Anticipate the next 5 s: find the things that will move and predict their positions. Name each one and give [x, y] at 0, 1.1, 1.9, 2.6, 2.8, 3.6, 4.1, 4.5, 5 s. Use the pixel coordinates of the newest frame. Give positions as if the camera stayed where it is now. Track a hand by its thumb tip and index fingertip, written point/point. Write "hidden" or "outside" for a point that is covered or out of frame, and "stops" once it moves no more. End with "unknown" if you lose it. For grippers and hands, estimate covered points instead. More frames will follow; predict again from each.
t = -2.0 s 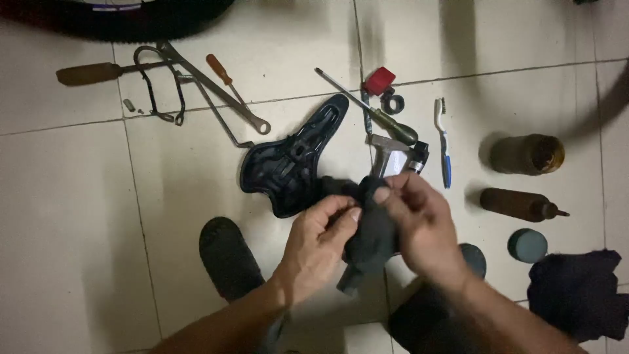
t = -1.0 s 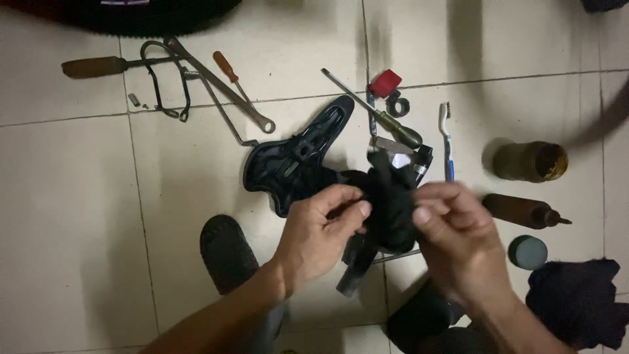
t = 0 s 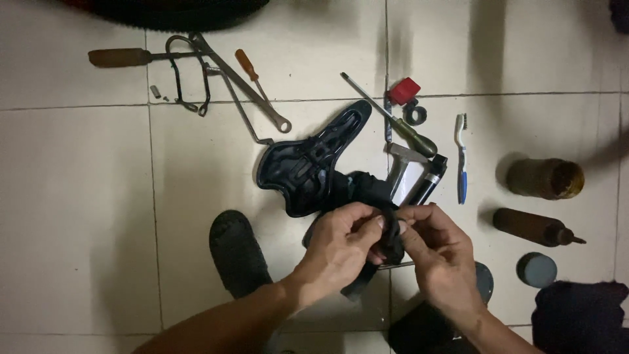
black cleaning rag: [370, 202] [368, 194] [364, 194] [371, 200] [373, 201] [359, 186] [354, 189] [348, 214] [329, 235]
flat metal saddle clamp plate: [389, 226] [385, 217] [385, 212] [396, 212] [401, 207] [391, 217] [381, 228] [378, 215] [352, 211]
left hand: [381, 225]/[390, 227] [373, 222]/[383, 202] [373, 222]/[374, 211] [394, 235]/[385, 195] [387, 237]/[379, 200] [370, 214]/[380, 205] [372, 216]/[377, 225] [344, 204]/[335, 189] [355, 217]/[349, 205]
right hand: [399, 231]/[392, 224] [393, 232]/[389, 214] [393, 220]/[389, 212] [405, 218]/[397, 204] [409, 213]/[397, 192] [397, 230]/[392, 209] [385, 239]/[383, 219] [379, 215]/[374, 213] [349, 212]/[350, 203]

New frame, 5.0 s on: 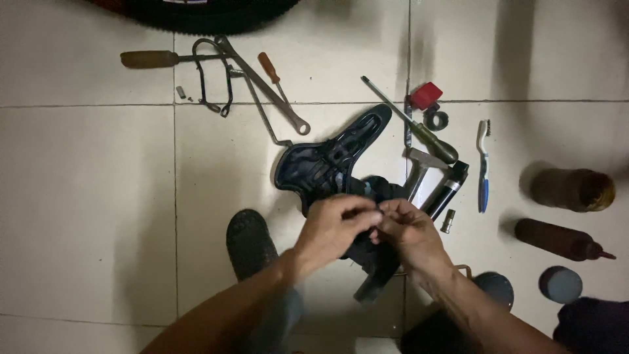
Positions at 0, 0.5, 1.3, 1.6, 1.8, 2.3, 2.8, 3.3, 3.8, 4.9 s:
black bicycle saddle: [329, 162] [329, 162] [329, 162] [329, 162] [329, 162] [329, 162] [329, 162] [333, 183] [335, 186] [341, 184]
flat metal saddle clamp plate: [379, 216] [367, 224] [311, 137] [317, 137] [319, 140] [328, 142] [329, 140] [343, 157] [343, 159] [339, 164]
left hand: [382, 221]/[377, 210] [362, 230]/[361, 214] [315, 140]/[314, 132] [320, 139]/[321, 131] [323, 145]/[323, 135] [329, 145]/[327, 140] [332, 144]/[331, 140] [348, 159]/[352, 150] [343, 165]/[344, 158] [344, 181]/[344, 156]
right hand: [376, 218]/[377, 210] [376, 223]/[374, 221] [327, 169]/[352, 144] [328, 172]/[349, 144] [332, 172]/[352, 139] [336, 169]/[354, 138] [333, 174]/[352, 138] [336, 179]/[355, 155] [341, 174]/[349, 157] [378, 198]/[373, 188]

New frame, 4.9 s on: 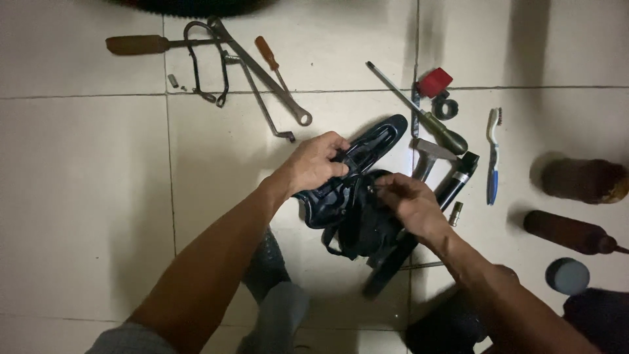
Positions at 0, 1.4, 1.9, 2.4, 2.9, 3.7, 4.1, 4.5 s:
black bicycle saddle: [344, 177] [331, 183] [331, 184] [325, 183] [326, 184] [351, 174] stops
flat metal saddle clamp plate: [341, 156] [330, 161] [333, 163] [336, 161] [333, 167] [329, 161] [341, 163] [354, 169]
curved black saddle clamp cradle: [336, 182] [336, 182] [336, 182] [346, 178] [378, 202] hidden hidden hidden
small metal nut: [374, 189] [369, 181] hidden hidden hidden [381, 179] [358, 179] [362, 175]
left hand: [347, 174]/[346, 149] [339, 167]/[335, 157] [337, 167]/[336, 155] [337, 162]/[335, 159] [332, 162]/[333, 157] [329, 161]/[355, 151] [330, 154]/[356, 153] [348, 168]/[354, 164]
right hand: [383, 190]/[377, 180] [373, 185]/[371, 177] [350, 199]/[360, 175] [336, 190]/[350, 177] [373, 217]/[384, 202] [390, 186]/[386, 174] [372, 182]/[370, 162] [373, 179]/[371, 158]

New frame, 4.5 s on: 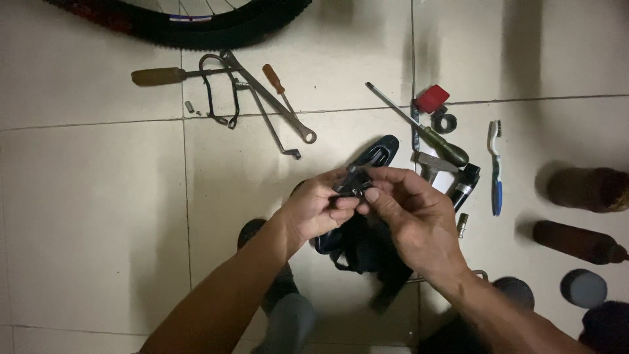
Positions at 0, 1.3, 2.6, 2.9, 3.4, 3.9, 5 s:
flat metal saddle clamp plate: [354, 183] [362, 183] [364, 184] [359, 178] [361, 177] stops
left hand: [349, 182]/[354, 177] [357, 199]/[360, 191] [360, 198]/[365, 187] [355, 190]/[367, 179] [346, 165]/[362, 179] [358, 179]/[361, 176] [373, 190]/[367, 184]
right hand: [371, 194]/[368, 173] [373, 193]/[373, 176] [362, 200]/[372, 191] [367, 192]/[371, 183] [375, 185]/[373, 180] [376, 183]/[375, 169] [367, 202]/[372, 174]

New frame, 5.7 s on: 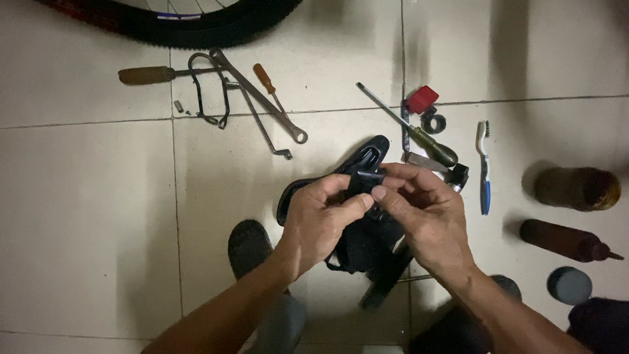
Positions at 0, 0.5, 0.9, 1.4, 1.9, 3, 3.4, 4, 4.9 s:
black bicycle saddle: [332, 193] [332, 193] [332, 193] [332, 193] [332, 193] [332, 193] [344, 195] [330, 205] [313, 216]
flat metal saddle clamp plate: [366, 183] [365, 184] [367, 184] [375, 184] [372, 188] [426, 164] [420, 189] [363, 203] [345, 204]
left hand: [370, 202]/[366, 190] [374, 204]/[370, 193] [374, 203]/[369, 192] [370, 203]/[369, 178] [372, 211]/[357, 155] [345, 178]/[343, 171] [328, 182]/[326, 176] [322, 185]/[326, 189] [338, 177]/[330, 193]
right hand: [377, 195]/[385, 167] [375, 195]/[383, 173] [382, 187]/[384, 171] [393, 180]/[374, 192] [382, 191]/[380, 184] [439, 171]/[440, 156] [428, 193]/[432, 186] [370, 208]/[372, 197] [342, 208]/[349, 199]

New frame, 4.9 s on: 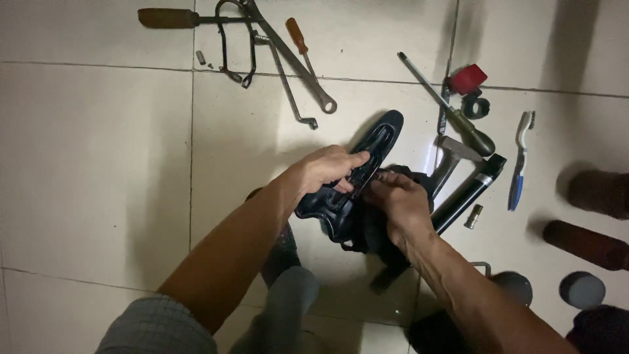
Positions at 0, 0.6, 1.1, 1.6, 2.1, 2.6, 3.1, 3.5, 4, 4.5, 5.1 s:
black bicycle saddle: [346, 185] [340, 187] [338, 186] [339, 187] [336, 187] [334, 186] [339, 179] [340, 178] [360, 166] [349, 147] [491, 208]
flat metal saddle clamp plate: [371, 179] [353, 175] [347, 174] [350, 174] [346, 173] [345, 172] [347, 169] [349, 170] [351, 153] [323, 132] [434, 181]
curved black saddle clamp cradle: hidden hidden hidden hidden hidden hidden hidden hidden [427, 187] [433, 202] [531, 199]
left hand: [369, 151]/[353, 167] [349, 144]/[351, 165] [345, 134]/[345, 160] [342, 137]/[339, 158] [340, 142]/[332, 158] [339, 146]/[335, 163] [337, 151]/[344, 156] [338, 159]/[341, 159] [339, 140]/[343, 143] [307, 119]/[314, 119] [429, 163]/[426, 169]
right hand: [369, 183]/[375, 175] [361, 190]/[367, 174] [357, 182]/[369, 169] [353, 184]/[364, 168] [349, 189]/[363, 166] [349, 189]/[363, 165] [352, 183]/[364, 163] [351, 184]/[362, 167] [424, 196]/[433, 187] [417, 211]/[428, 190] [512, 221]/[545, 193]

